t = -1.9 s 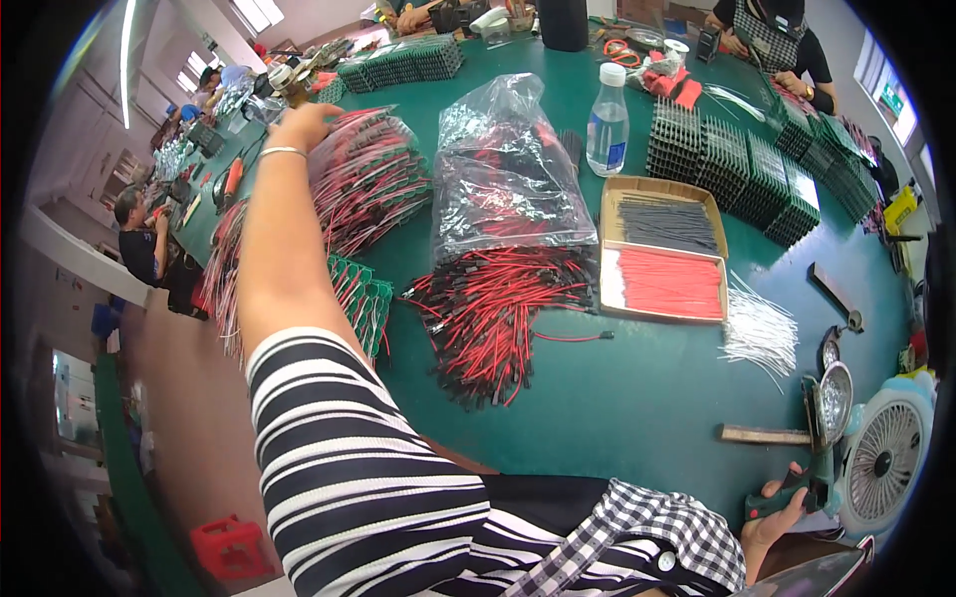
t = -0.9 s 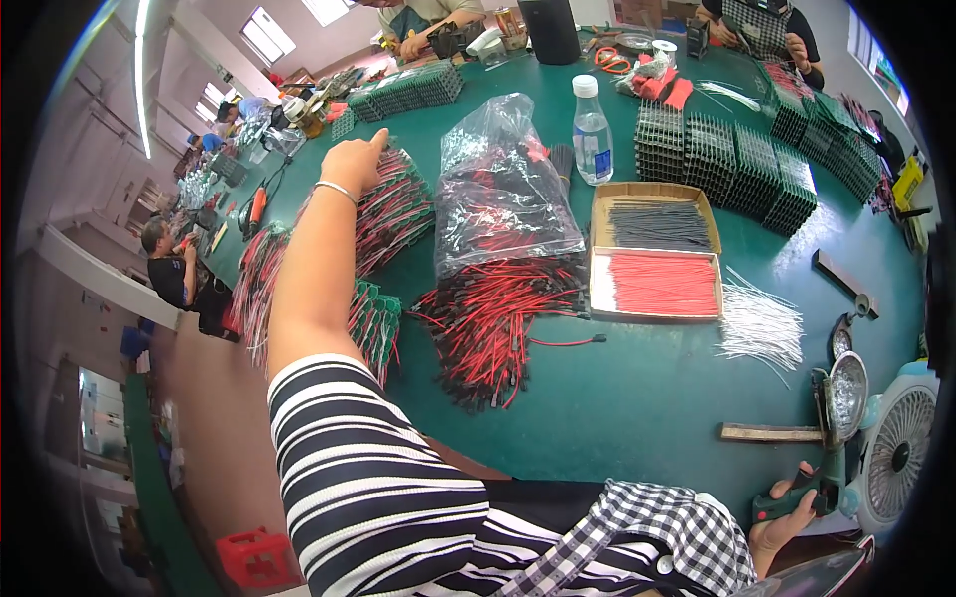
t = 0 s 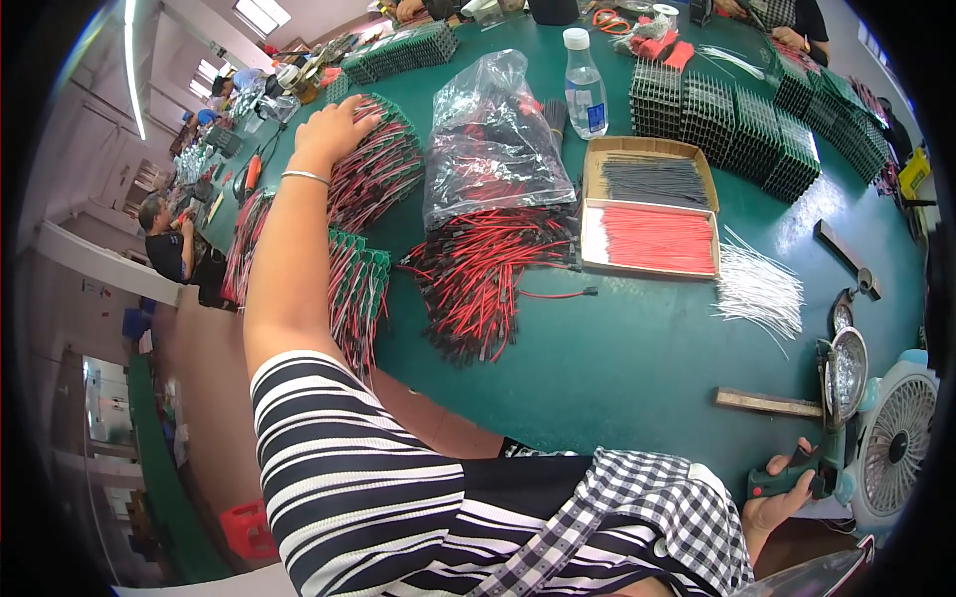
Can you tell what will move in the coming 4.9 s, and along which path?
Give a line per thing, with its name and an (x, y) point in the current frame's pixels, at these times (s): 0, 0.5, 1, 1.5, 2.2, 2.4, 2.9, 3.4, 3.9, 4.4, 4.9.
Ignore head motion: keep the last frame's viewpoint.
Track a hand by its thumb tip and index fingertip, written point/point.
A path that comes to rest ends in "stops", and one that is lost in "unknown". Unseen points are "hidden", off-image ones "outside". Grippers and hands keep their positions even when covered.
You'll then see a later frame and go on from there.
green soldering gun: (826, 463) (821, 465) (825, 460) (821, 466) (819, 481) (817, 477) (818, 477) (818, 477) (820, 470) (822, 462) (826, 455)
stack of green circuit board panels: (793, 157) (793, 157) (793, 157) (793, 157) (793, 157) (797, 154) (798, 154) (816, 161) (772, 307) (688, 384) (671, 390)
left hand: (377, 121)/(359, 98) outside/(714, 581) outside (817, 543)/(871, 465) (809, 174)/(795, 125) (802, 165)/(801, 140) (811, 173)/(793, 117) (828, 156)/(814, 103) (742, 279)/(739, 141) (635, 394)/(668, 311) (649, 446)/(586, 338)
right hand: (812, 470)/(815, 442) (808, 467)/(811, 440) (810, 468)/(816, 439) (803, 475)/(813, 447) (801, 491)/(810, 461) (802, 489)/(810, 460) (803, 491)/(812, 461) (802, 488)/(813, 462) (807, 475)/(818, 451) (808, 466)/(820, 443) (810, 462)/(822, 439)

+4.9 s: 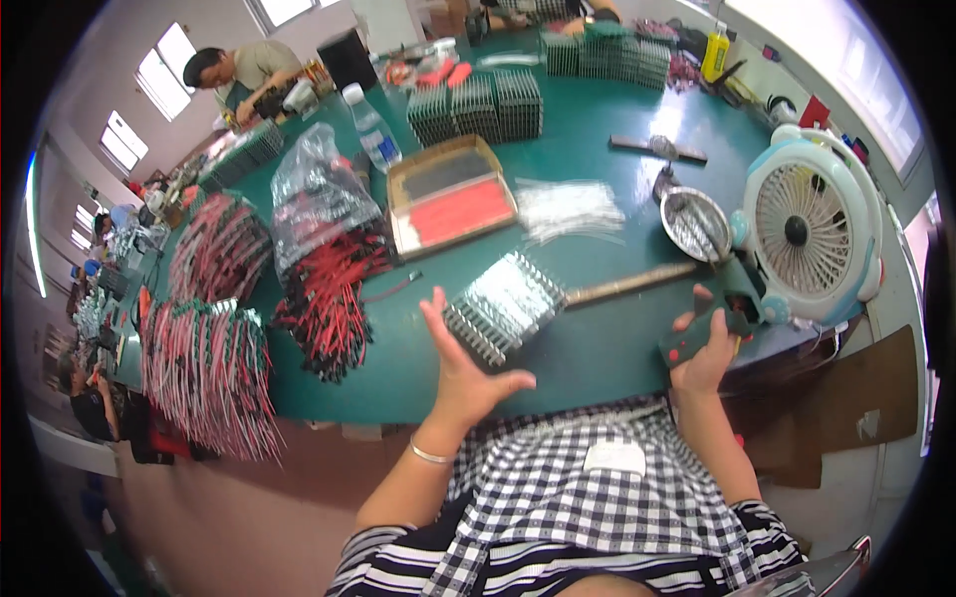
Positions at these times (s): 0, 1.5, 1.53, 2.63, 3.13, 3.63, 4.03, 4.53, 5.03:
green soldering gun: (732, 296) (667, 324) (669, 321) (652, 325) (745, 277) (742, 264) (747, 285) stops
stack of green circuit board panels: (503, 307) (510, 300) (510, 300) (508, 294) (491, 292) (494, 296) (503, 295) (517, 295) (479, 271)
clear plastic wrap strip: hidden (499, 268) (499, 268) (497, 272) (480, 252) (479, 256) (488, 261) (514, 277) (536, 295)
left hand: (533, 379)/(413, 303) (497, 327)/(487, 289) (497, 327)/(487, 289) (499, 320)/(496, 293) (478, 315)/(451, 272) (479, 313)/(449, 276) (493, 317)/(456, 280) (509, 322)/(518, 306) (496, 319)/(407, 242)
right hand: (719, 310)/(718, 288) (678, 341)/(645, 344) (680, 340)/(646, 345) (667, 345)/(634, 349) (754, 296)/(723, 283) (751, 279)/(736, 271) (639, 353)/(641, 321) (548, 317)/(562, 310) (562, 310)/(564, 313)

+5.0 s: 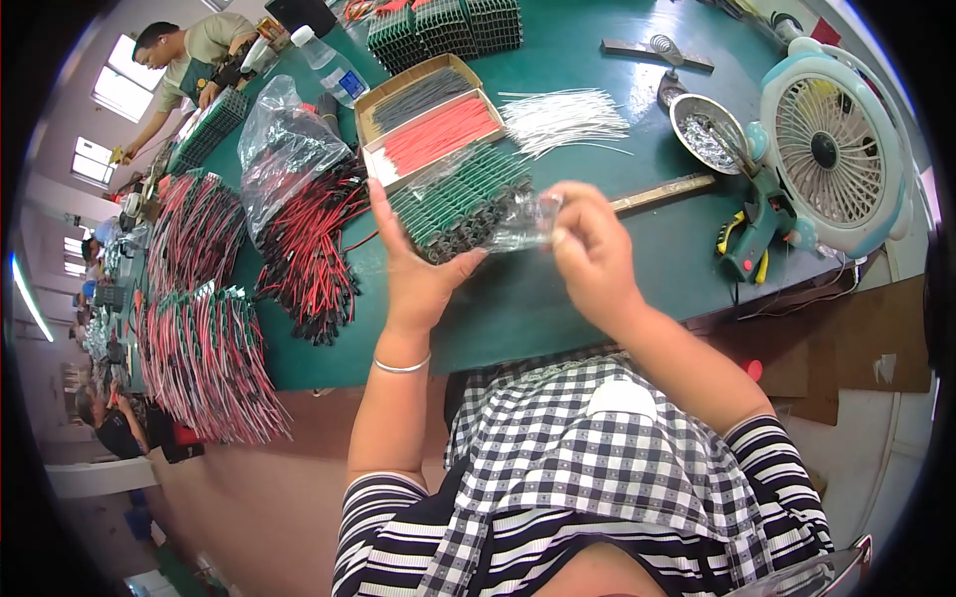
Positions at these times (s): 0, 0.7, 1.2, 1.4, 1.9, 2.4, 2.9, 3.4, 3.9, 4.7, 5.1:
stack of green circuit board panels: (456, 201) (397, 205) (477, 347) (508, 360) (478, 374) (418, 271) (494, 263) (553, 298) (567, 295) (534, 40) (537, 32)
clear plastic wrap strip: (523, 222) (532, 281) (588, 308) (608, 317) hidden hidden hidden hidden hidden hidden hidden
left hand: (481, 253)/(373, 182) (339, 251)/(403, 185) (403, 349)/(459, 240) (429, 370)/(501, 248) (469, 300)/(531, 253) (396, 263)/(443, 213) (477, 292)/(376, 236) (512, 414)/(545, 389) (508, 397)/(539, 387) (421, 171)/(383, 132) (408, 213)/(381, 174)
right hand: (555, 237)/(557, 240) (629, 241)/(623, 245) (593, 340)/(606, 311) (602, 318)/(614, 310) (622, 370)/(608, 342) (865, 326)/(846, 330) (867, 245)/(863, 226) (722, 285)/(678, 248) (603, 286)/(586, 234) (558, 50)/(592, 55) (558, 29)/(615, 61)

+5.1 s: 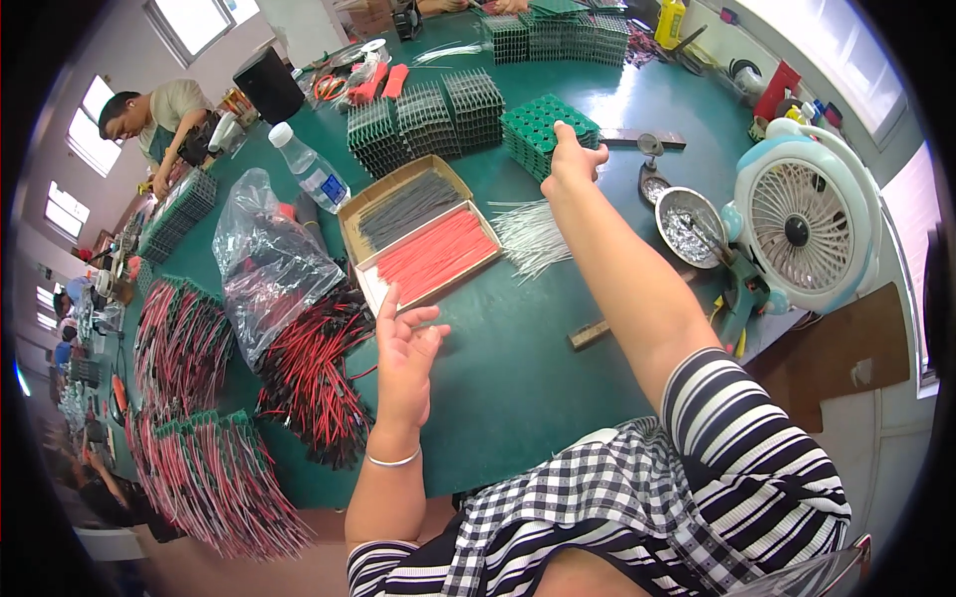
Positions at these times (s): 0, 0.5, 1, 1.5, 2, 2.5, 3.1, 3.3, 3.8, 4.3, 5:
stack of green circuit board panels: (547, 136) (533, 139) (541, 161) stops
green circuit board panel: hidden hidden (522, 129) (522, 114) (485, 320) (468, 320) (499, 313) (500, 349) (536, 419) (551, 409) (545, 420)
green circuit board panel: hidden hidden hidden (523, 122) (489, 333) stops
left hand: (436, 332)/(396, 287) (455, 341)/(419, 289) (506, 148)/(499, 156) (518, 147)/(503, 132) (472, 362)/(469, 344) (452, 391)/(419, 345) (506, 365)/(501, 279) (508, 397)/(507, 302) (530, 469)/(520, 387) (564, 450)/(511, 381) (575, 469)/(536, 397)
right hand: (554, 121)/(603, 147) (559, 125)/(569, 147) (554, 131)/(563, 115) (556, 140)/(561, 119) (624, 585)/outside outside (642, 371)/(622, 358) (629, 362)/(613, 347) (583, 407)/(567, 365) (596, 393)/(567, 365) (591, 418)/(576, 363)

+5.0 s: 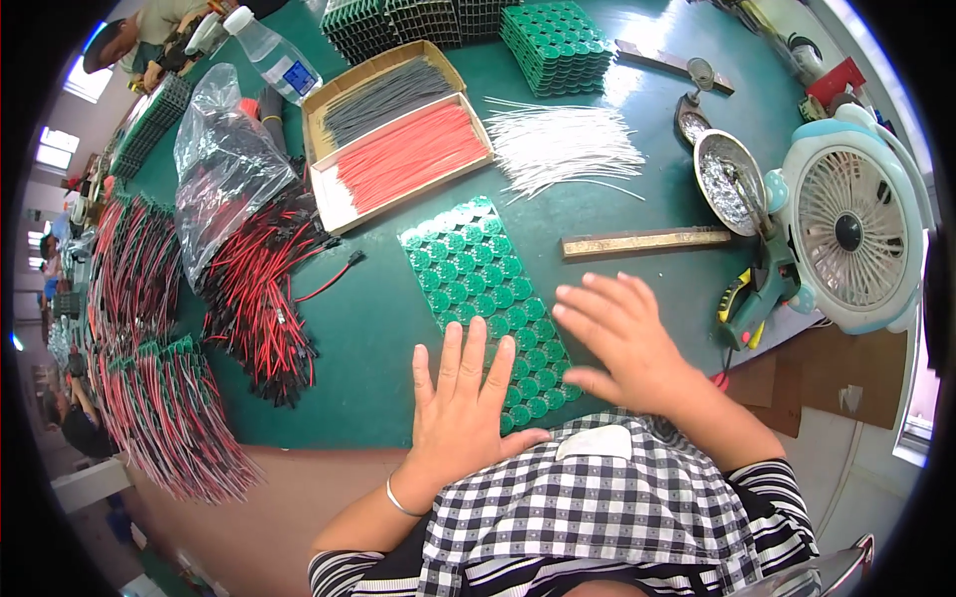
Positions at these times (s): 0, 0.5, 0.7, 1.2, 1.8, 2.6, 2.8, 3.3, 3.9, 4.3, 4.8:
green soldering gun: (777, 269) (777, 269) (777, 269) (777, 269) (777, 269) (777, 269) (777, 269) (777, 269) (777, 269) (777, 269) (753, 216)
green circuit board panel: (515, 370) (518, 367) (518, 363) (517, 365) (515, 363) (518, 347) stops
long brass-colored bar: (647, 240) (647, 240) (647, 240) (647, 240) (646, 241) (627, 265) (625, 264) (613, 268) (609, 239) stops
left hand: (541, 432)/(508, 342) (509, 417)/(482, 316) (516, 417)/(481, 317) (511, 408)/(478, 315) (514, 412)/(473, 316) (520, 429)/(529, 365) (521, 429)/(528, 365) (523, 428)/(527, 364) (468, 387)/(448, 319) (473, 365)/(470, 299) (377, 339)/(351, 297)
right hand: (570, 379)/(563, 310) (566, 410)/(556, 333) (566, 410)/(556, 332) unknown

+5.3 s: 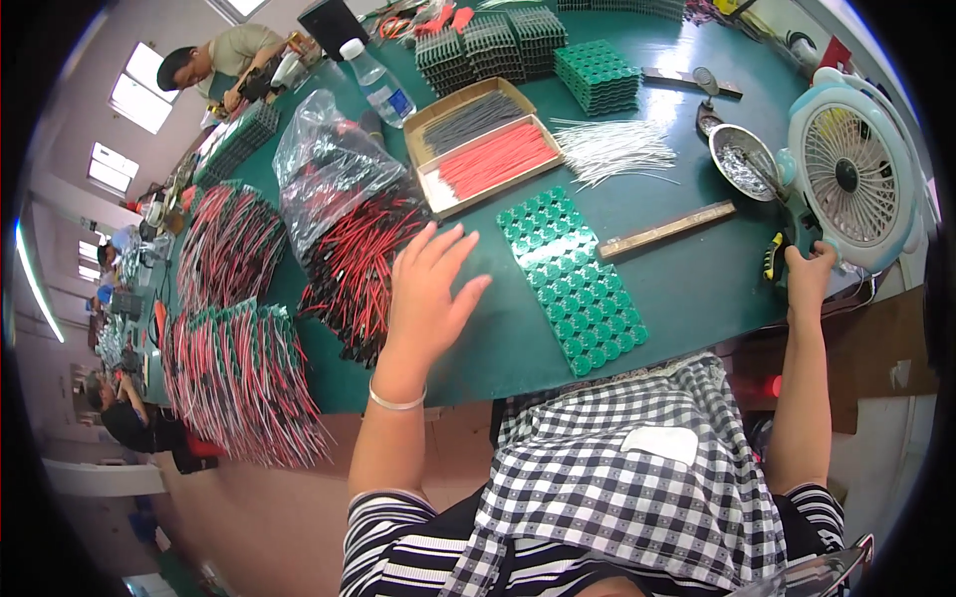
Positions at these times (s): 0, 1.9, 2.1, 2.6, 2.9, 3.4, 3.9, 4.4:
green soldering gun: (802, 224) outside (651, 105) (661, 10) outside (549, 96) (569, 184) (560, 192)
small bunch of red wires: hidden (488, 207) (629, 294) (578, 272) (473, 250) (439, 251) (430, 257) (430, 258)
left hand: (480, 279)/(470, 235) (490, 186)/(498, 181) (624, 310)/(630, 300) (572, 284)/(576, 269) (465, 253)/(471, 241) (471, 251)/(474, 244) (476, 259)/(481, 255) (480, 261)/(484, 255)
right hand: (789, 247)/(815, 243) (805, 206)/(820, 168) (617, 187)/(622, 156) (690, 165)/(685, 131) (813, 77)/(799, 37) (676, 270)/(668, 240) (638, 322)/(623, 284) (632, 325)/(615, 283)

